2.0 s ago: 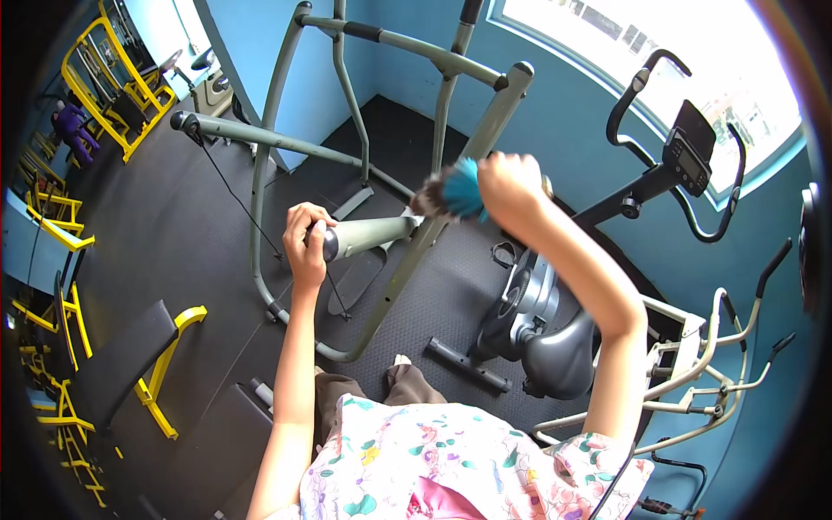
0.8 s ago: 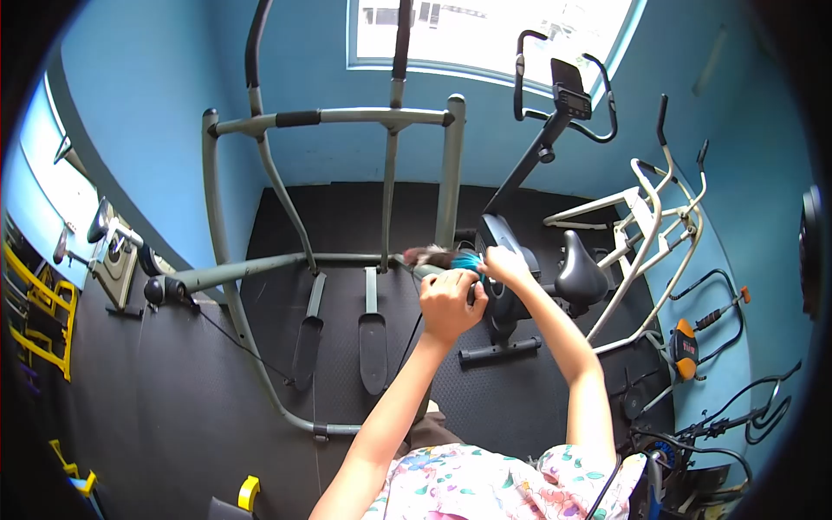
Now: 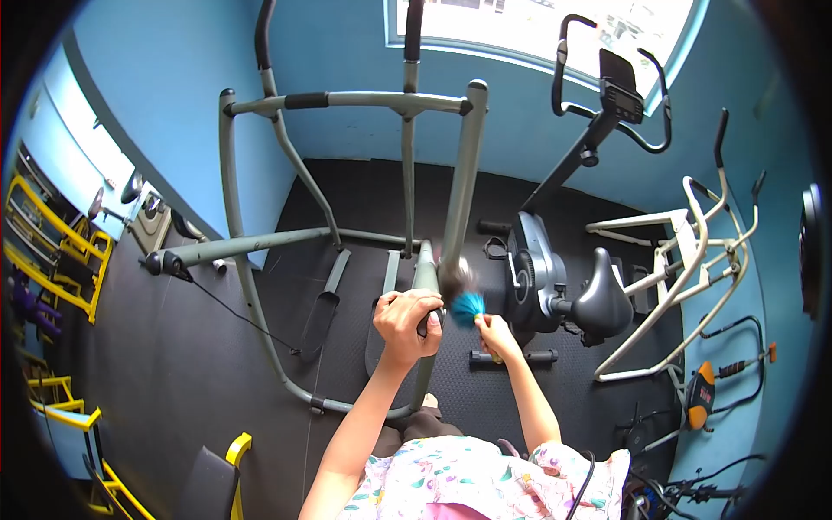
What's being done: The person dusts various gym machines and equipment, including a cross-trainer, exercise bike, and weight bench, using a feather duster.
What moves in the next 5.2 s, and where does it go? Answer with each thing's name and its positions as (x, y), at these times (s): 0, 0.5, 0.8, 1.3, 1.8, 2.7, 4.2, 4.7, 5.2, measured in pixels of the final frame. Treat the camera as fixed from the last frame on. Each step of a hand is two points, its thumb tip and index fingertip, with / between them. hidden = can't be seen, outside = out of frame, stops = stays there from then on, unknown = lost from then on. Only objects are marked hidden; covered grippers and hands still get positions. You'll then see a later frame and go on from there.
feather duster: (462, 290) (482, 207) (471, 306) (416, 289) (204, 293) (246, 266) (278, 214) (253, 207) (202, 126)
left hand: (433, 309)/(436, 305) (435, 312)/(438, 307) (434, 320)/(429, 305) (149, 264)/(138, 250) (154, 257)/(147, 249) (158, 239)/(155, 237) (159, 240)/(156, 238) (157, 238)/(154, 237) (137, 258)/(139, 238)
right hand: (475, 315)/(475, 329) (488, 268)/(490, 264) (492, 338)/(489, 343) (385, 441)/(411, 410) (243, 343)/(246, 331) (289, 279)/(290, 290) (300, 223)/(305, 233) (289, 211)/(298, 216) (204, 166)/(213, 158)

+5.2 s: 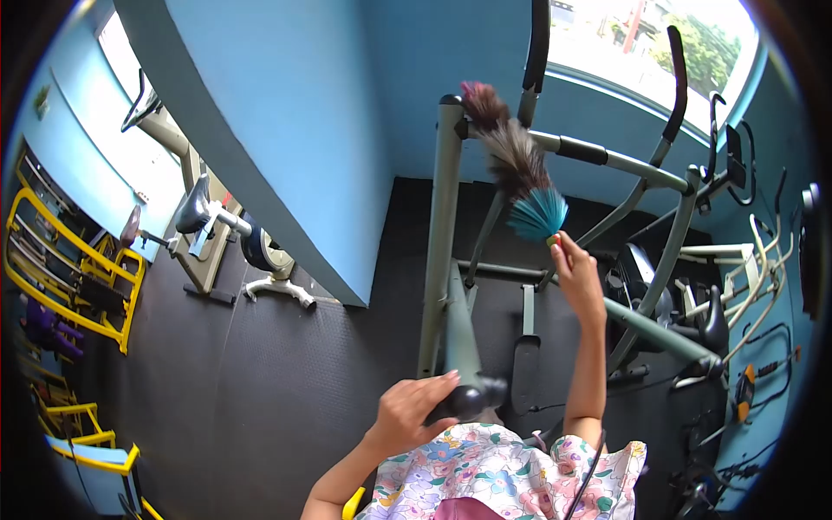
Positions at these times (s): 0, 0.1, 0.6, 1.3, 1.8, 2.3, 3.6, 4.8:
feather duster: (519, 166) (506, 166) (506, 99) outside outside outside (553, 88) (555, 221)
left hand: (460, 417)/(454, 380) (406, 426)/(398, 387) (260, 403)/(247, 380) (356, 248)/(345, 218) (504, 55)/(499, 47) (513, 52)/(535, 55) (510, 54)/(524, 62) (455, 106)/(459, 111)
right hand: (559, 245)/(560, 230) (556, 246)/(557, 243) (563, 155)/(575, 158) (579, 27)/(592, 33) outside outside (587, 111)/(601, 108) (555, 305)/(566, 301)

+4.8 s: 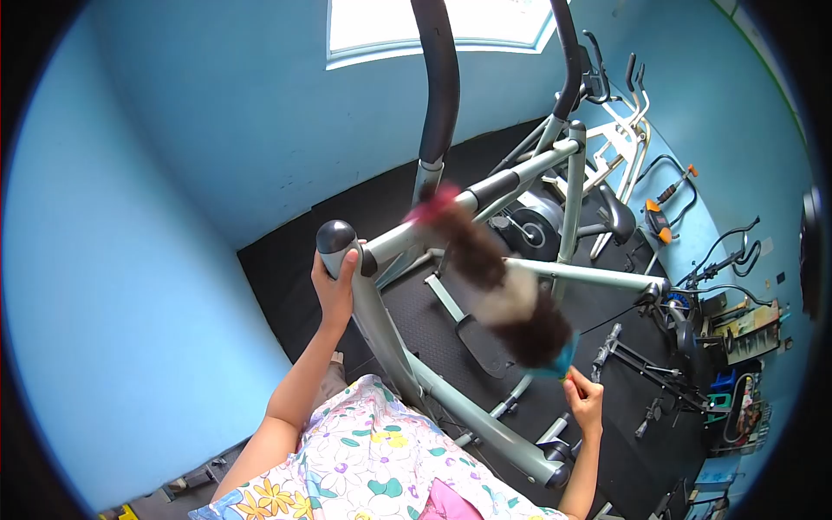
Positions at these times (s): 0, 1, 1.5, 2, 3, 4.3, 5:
feather duster: (510, 292) (495, 311) (461, 327) (456, 331) (525, 276) (591, 213) (594, 227)
right hand: (567, 381)/(569, 367) (545, 382)/(549, 365) (544, 382)/(547, 361) (542, 393)/(544, 370) (572, 362)/(577, 346) (597, 280)/(595, 276) (629, 280)/(632, 273)

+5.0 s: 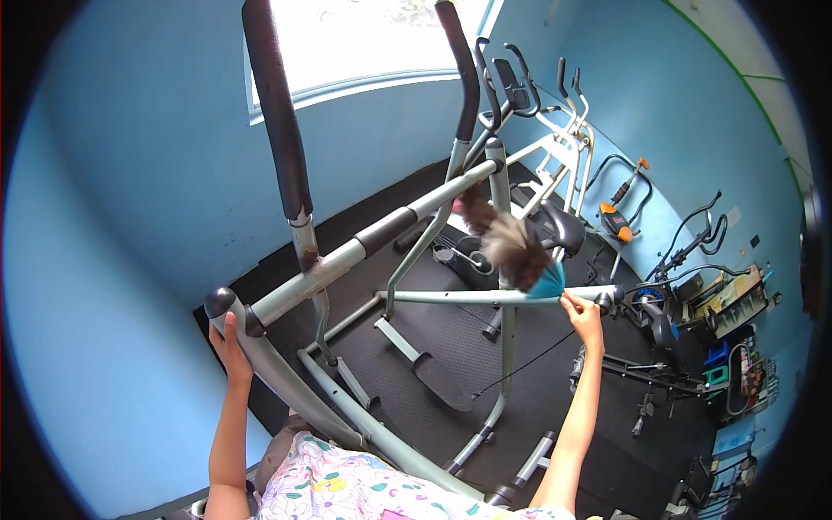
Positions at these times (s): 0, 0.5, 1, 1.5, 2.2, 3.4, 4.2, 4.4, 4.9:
feather duster: (514, 250) (456, 273) (440, 274) (424, 290) (385, 375) (334, 417) (342, 487) (319, 465) (311, 458)
right hand: (564, 300)/(567, 290) (537, 326)/(537, 309) (515, 336)/(519, 317) (493, 369)/(496, 351) (471, 450)/(476, 427) (422, 494)/(428, 468) (416, 518)/(424, 498) outside/(416, 493) outside/(412, 496)

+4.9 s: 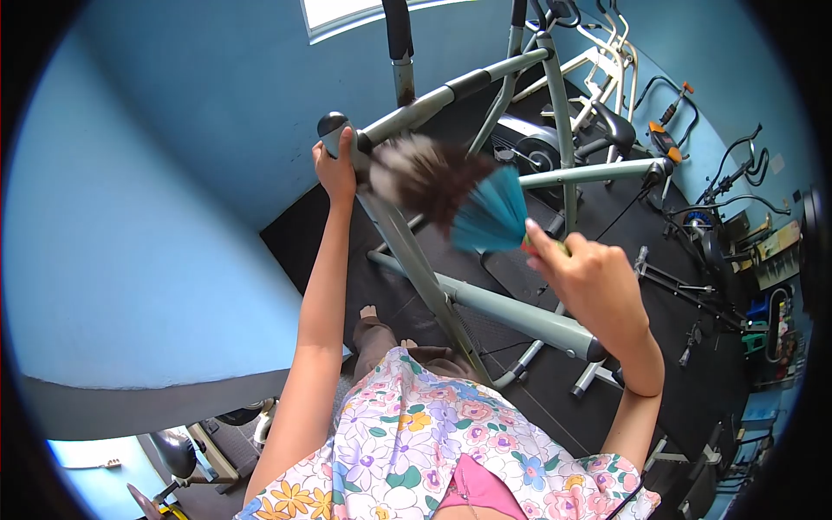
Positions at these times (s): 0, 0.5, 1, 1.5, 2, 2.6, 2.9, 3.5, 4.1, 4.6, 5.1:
feather duster: (449, 191) (533, 289) (423, 130) (404, 176) (358, 166) (380, 186) (423, 263) (445, 234) (443, 218) (475, 320) (482, 314)
left hand: (346, 130)/(341, 135) (322, 146)/(350, 146) (320, 180)/(361, 173) (326, 188)/(363, 176) (321, 201)/(363, 183) (313, 173)/(316, 155) (357, 212)/(384, 208) (325, 170)/(346, 160) (343, 182)/(358, 177) (379, 225)/(393, 224) (416, 253)/(400, 244)
right hand: (541, 258)/(542, 225) (648, 304)/(646, 274) (574, 178)/(558, 144) (550, 224)/(540, 190) (497, 237)/(494, 197) (503, 240)/(496, 206) (509, 286)/(511, 265) (563, 288)/(561, 258) (539, 238)/(538, 217) (517, 348)/(530, 346) (494, 362)/(498, 370)

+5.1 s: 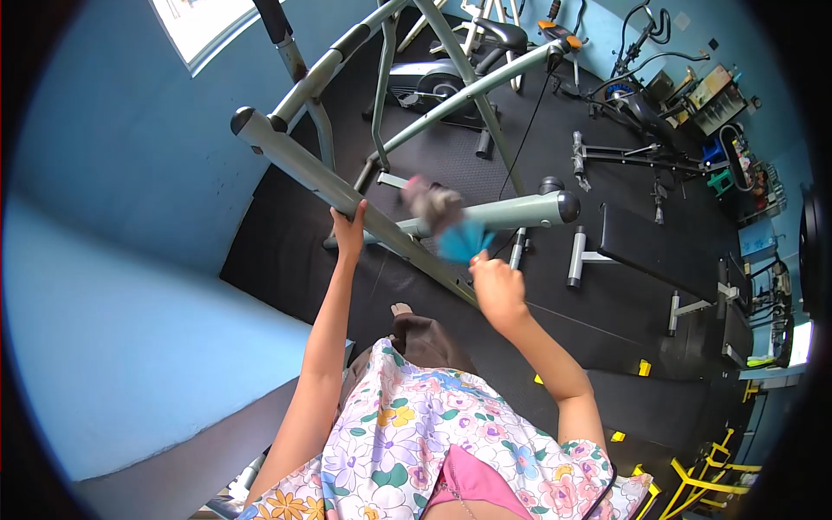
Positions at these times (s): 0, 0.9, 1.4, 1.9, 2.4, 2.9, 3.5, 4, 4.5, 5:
feather duster: (447, 224) (484, 247) (501, 270) (524, 265) (562, 263) (554, 263) (531, 283) (500, 288) (500, 296) (505, 296)
left hand: (364, 202)/(346, 204) (363, 202)/(349, 201) (374, 203)/(348, 204) (515, 197)/(500, 187) (509, 193)/(511, 200) (507, 192)/(511, 201) (499, 202)/(496, 192) (528, 236)/(520, 224) (527, 230)/(524, 227) (512, 250)/(509, 247)
right hand: (480, 261)/(488, 268) (512, 340)/(524, 324) (529, 367)/(541, 354) (561, 360)/(573, 346) (577, 347)/(574, 335) (569, 349)/(562, 340) (540, 356)/(537, 347) (527, 354)/(528, 346) (510, 355)/(509, 349) (509, 353)/(508, 349)

